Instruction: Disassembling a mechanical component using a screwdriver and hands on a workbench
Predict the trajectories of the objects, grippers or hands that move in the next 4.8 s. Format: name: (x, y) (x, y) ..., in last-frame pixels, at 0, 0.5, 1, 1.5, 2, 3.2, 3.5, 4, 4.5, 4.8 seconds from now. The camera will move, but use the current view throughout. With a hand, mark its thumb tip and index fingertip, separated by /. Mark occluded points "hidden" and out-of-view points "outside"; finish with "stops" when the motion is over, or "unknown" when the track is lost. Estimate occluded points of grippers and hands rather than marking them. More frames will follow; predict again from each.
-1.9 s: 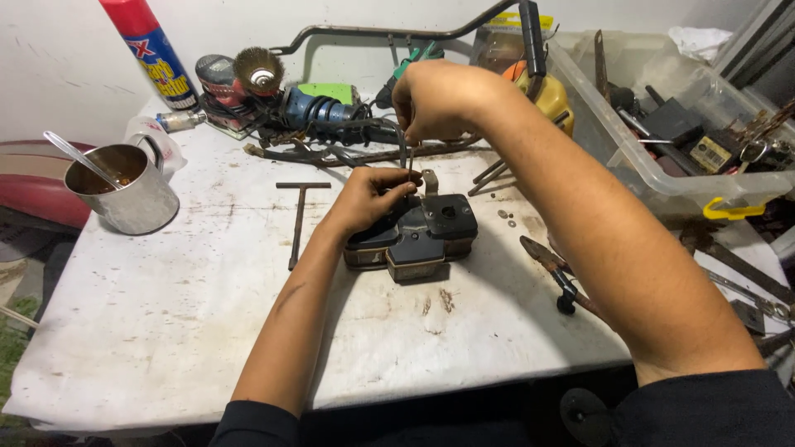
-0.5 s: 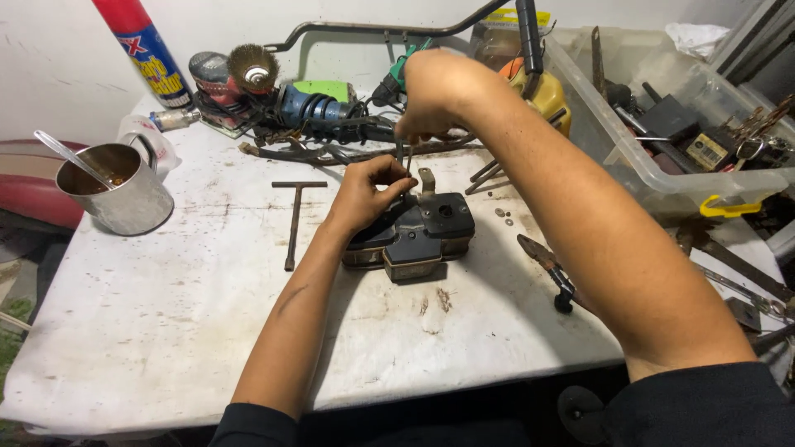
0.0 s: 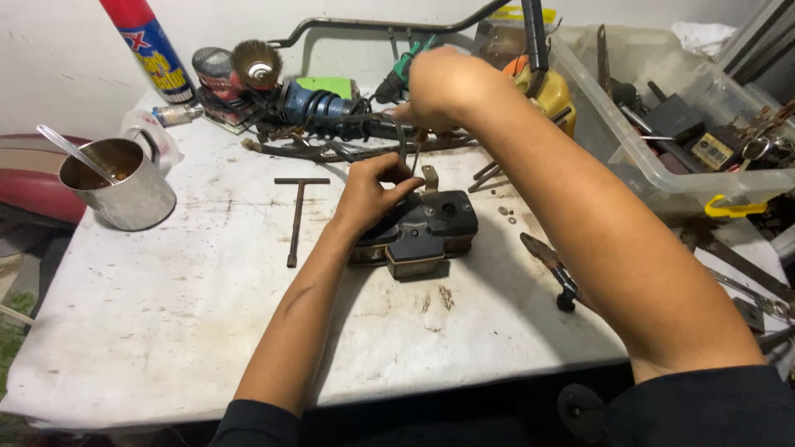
right hand: (384, 122)/(436, 113) (419, 140)/(415, 132) (408, 141)/(436, 127) (414, 120)/(437, 112) (394, 124)/(417, 115) (423, 139)/(424, 126) (387, 120)/(445, 122) (418, 133)/(420, 119) (411, 120)/(435, 116) (403, 127)/(417, 118)

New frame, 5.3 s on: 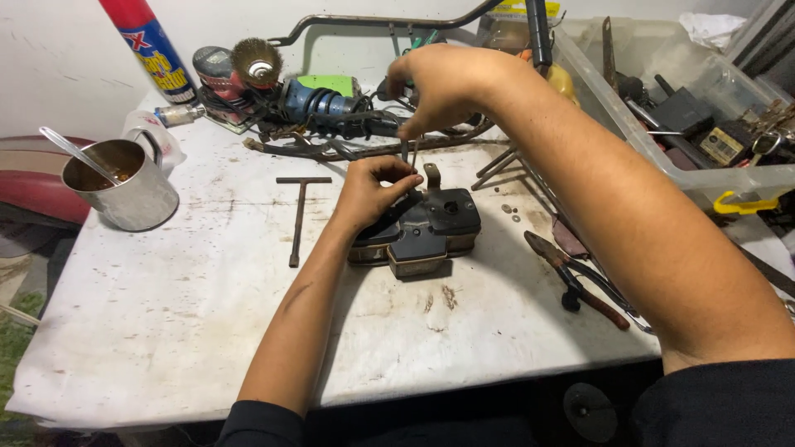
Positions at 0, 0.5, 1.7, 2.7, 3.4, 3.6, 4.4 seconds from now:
screwdriver with orange-brown handle: (416, 137) (410, 118) (526, 191) (519, 192) (487, 199) stops
left hand: (421, 180)/(416, 179) (421, 178)/(414, 178) (428, 173)/(431, 168) (382, 169)/(380, 154) (367, 253)/(355, 186) (369, 249)/(358, 194) (368, 246)/(362, 192)
right hand: (409, 130)/(410, 111) (406, 125)/(396, 101) (553, 136)/(533, 136) (508, 209)/(512, 203) (466, 241)/(461, 185) stops

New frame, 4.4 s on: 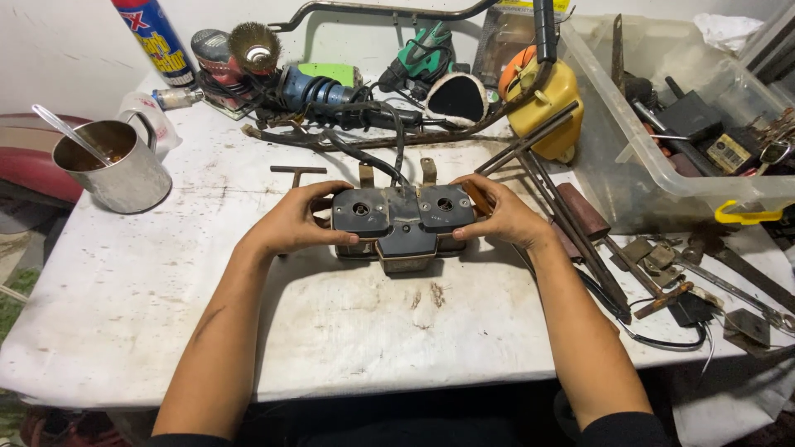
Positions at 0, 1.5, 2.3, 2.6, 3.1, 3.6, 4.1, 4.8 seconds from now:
screwdriver with orange-brown handle: (479, 201) (481, 204) (479, 204) (478, 206) (477, 203) (484, 201) (437, 230) (453, 211)
left hand: (355, 243)/(352, 187) (422, 274)/(427, 198) (415, 269)/(425, 202) (417, 267)/(425, 202) (414, 264)/(422, 204) (391, 249)/(386, 166) (373, 262)/(359, 195) (380, 244)/(354, 190)
right hand: (454, 241)/(451, 186) (455, 244)/(452, 189) (447, 256)/(443, 192) (447, 253)/(443, 187) (441, 254)/(439, 190) (454, 234)/(455, 180) (418, 273)/(427, 230) (423, 232)/(438, 213)

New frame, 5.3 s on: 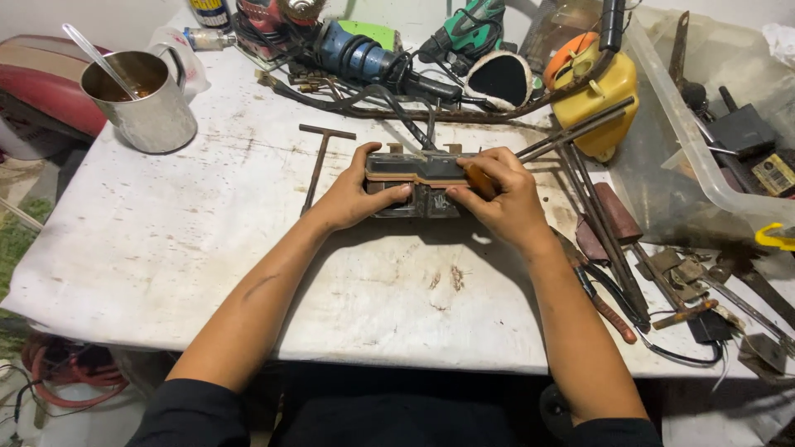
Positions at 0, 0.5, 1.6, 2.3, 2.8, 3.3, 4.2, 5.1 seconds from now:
screwdriver with orange-brown handle: (484, 185) (484, 180) (481, 170) (476, 189) (459, 216) (547, 174) (533, 183) (536, 174)
black motorcycle instrument cluster with cables: (430, 181) (430, 179) (429, 169) (429, 179) (433, 191) (436, 192) (439, 201) (459, 201)
left hand: (413, 193)/(382, 146) (413, 202)/(386, 153) (412, 171)/(387, 150) (416, 195)/(389, 134) (400, 210)/(382, 138) (399, 213)/(379, 137) (399, 232)/(392, 153) (445, 254)/(412, 179)
right hand: (448, 192)/(458, 163) (453, 177)/(463, 154) (444, 191)/(464, 136) (440, 223)/(460, 163) (434, 247)/(448, 185) (487, 191)/(499, 180) (496, 185)/(511, 190) (502, 173)/(507, 162)

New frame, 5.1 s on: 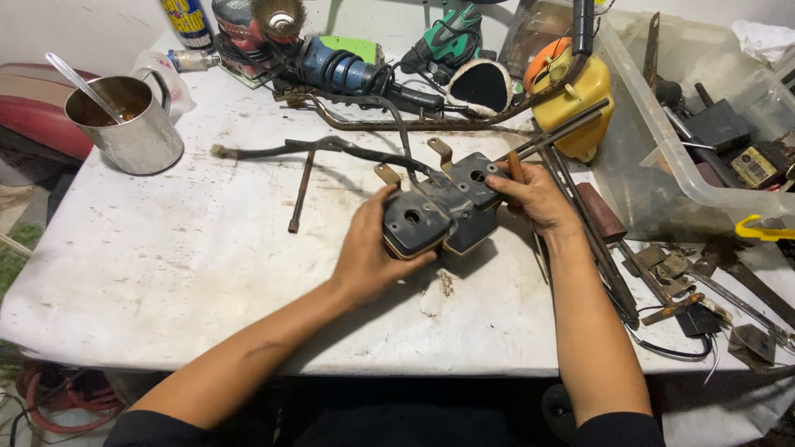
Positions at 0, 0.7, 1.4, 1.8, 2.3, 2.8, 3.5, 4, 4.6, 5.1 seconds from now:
screwdriver with orange-brown handle: (519, 179) (537, 186) (506, 168) (461, 213) (518, 176) (511, 182) (509, 187) (507, 190) hidden hidden
black motorcycle instrument cluster with cables: (445, 209) (455, 224) (433, 196) (432, 192) (432, 170) (432, 170) (434, 179) (430, 181) (434, 184) (438, 178)
left hand: (432, 262)/(396, 189) (444, 302)/(419, 218) (397, 375)/(399, 314) (334, 186)/(334, 174) (354, 162)/(349, 147) (377, 180)/(367, 147) (383, 159)/(372, 142) (385, 190)/(370, 137) (408, 167)/(375, 156) (414, 158)/(374, 157)
right hand: (486, 179)/(490, 168) (490, 189)/(499, 189) (462, 172)/(482, 171) (419, 250)/(463, 197) (478, 209)/(496, 158) (476, 208)/(493, 171) (483, 148)/(483, 173) (474, 218)/(485, 165) (501, 145)/(482, 159) (506, 128)/(494, 155)

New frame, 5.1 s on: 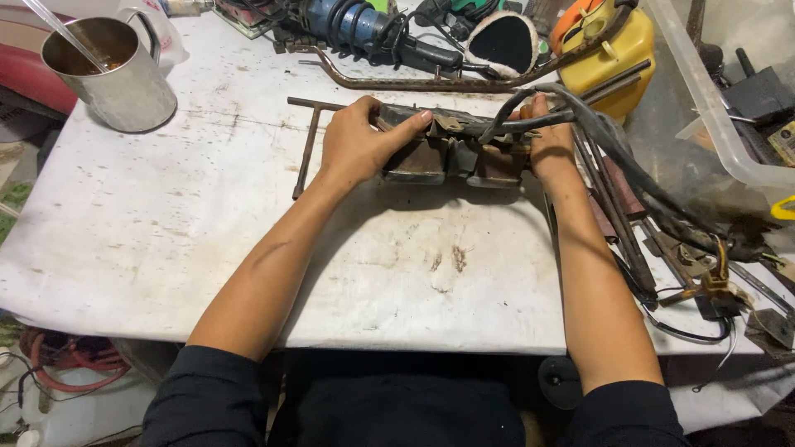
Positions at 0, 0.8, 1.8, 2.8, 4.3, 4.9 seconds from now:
screwdriver with orange-brown handle: hidden hidden (557, 152) (445, 210) (520, 182) (509, 179)
black motorcycle instrument cluster with cables: (453, 145) (450, 153) (444, 138) (449, 155) (437, 140) (434, 144)
left hand: (431, 121)/(384, 120) (427, 125)/(382, 117) (408, 106)/(372, 134) (417, 112)/(376, 131) (401, 89)/(371, 124) (401, 111)/(410, 102)
right hand: (531, 91)/(515, 121) (515, 101)/(497, 120) (500, 145)/(526, 150) (429, 206)/(427, 195) (484, 153)/(503, 149) (490, 121)/(496, 123)

